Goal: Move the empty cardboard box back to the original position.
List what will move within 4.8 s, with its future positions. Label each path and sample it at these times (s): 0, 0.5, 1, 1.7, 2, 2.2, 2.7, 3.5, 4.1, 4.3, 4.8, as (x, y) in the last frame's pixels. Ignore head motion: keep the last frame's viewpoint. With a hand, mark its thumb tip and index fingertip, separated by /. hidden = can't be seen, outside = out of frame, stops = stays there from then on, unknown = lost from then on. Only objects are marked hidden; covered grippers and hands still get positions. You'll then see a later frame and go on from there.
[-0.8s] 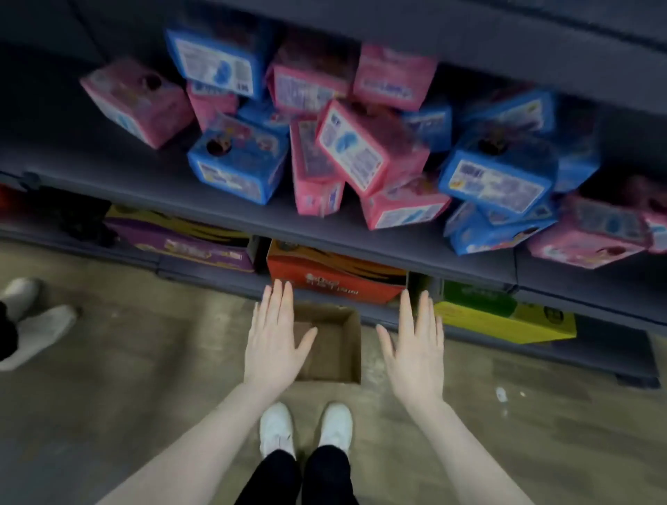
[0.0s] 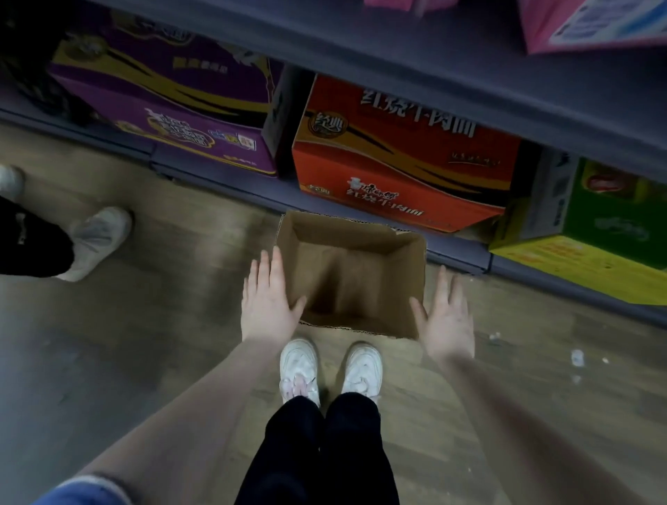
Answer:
open brown cardboard box: (352, 276) (348, 272) (341, 283) (194, 456) outside outside hidden hidden hidden hidden hidden
left hand: (302, 293)/(269, 245) (283, 272)/(265, 261) (262, 295)/(256, 305) outside outside outside unknown
right hand: (413, 296)/(445, 267) (411, 294)/(435, 271) (416, 287)/(430, 259) (281, 367)/(258, 311) outside outside unknown

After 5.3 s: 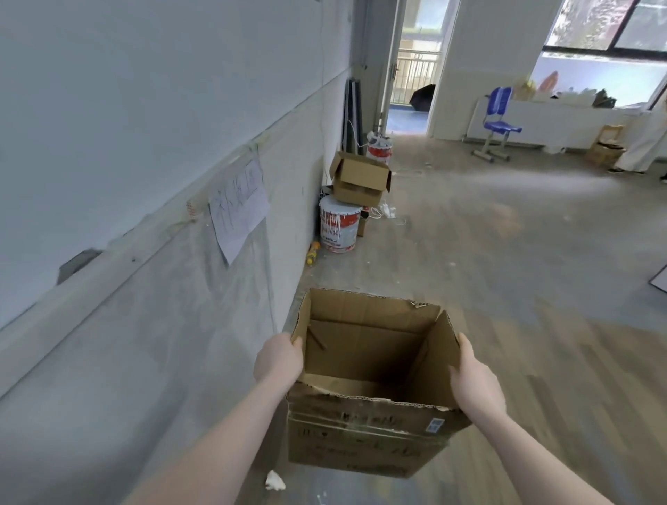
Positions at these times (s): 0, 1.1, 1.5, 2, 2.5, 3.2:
open brown cardboard box: (375, 382) (376, 228) (361, 215) (328, 229) (305, 276) (295, 348)
left hand: (294, 333)/(292, 347) (327, 219)/(332, 228) (319, 217)/(330, 221) (297, 247)/(307, 249) (290, 304)/(295, 309) (292, 383)/(297, 384)
right hand: (455, 363)/(464, 329) (405, 207)/(402, 193) (378, 195)/(371, 181) (333, 204)/(323, 194) (309, 247)/(295, 245) (303, 317)/(292, 315)

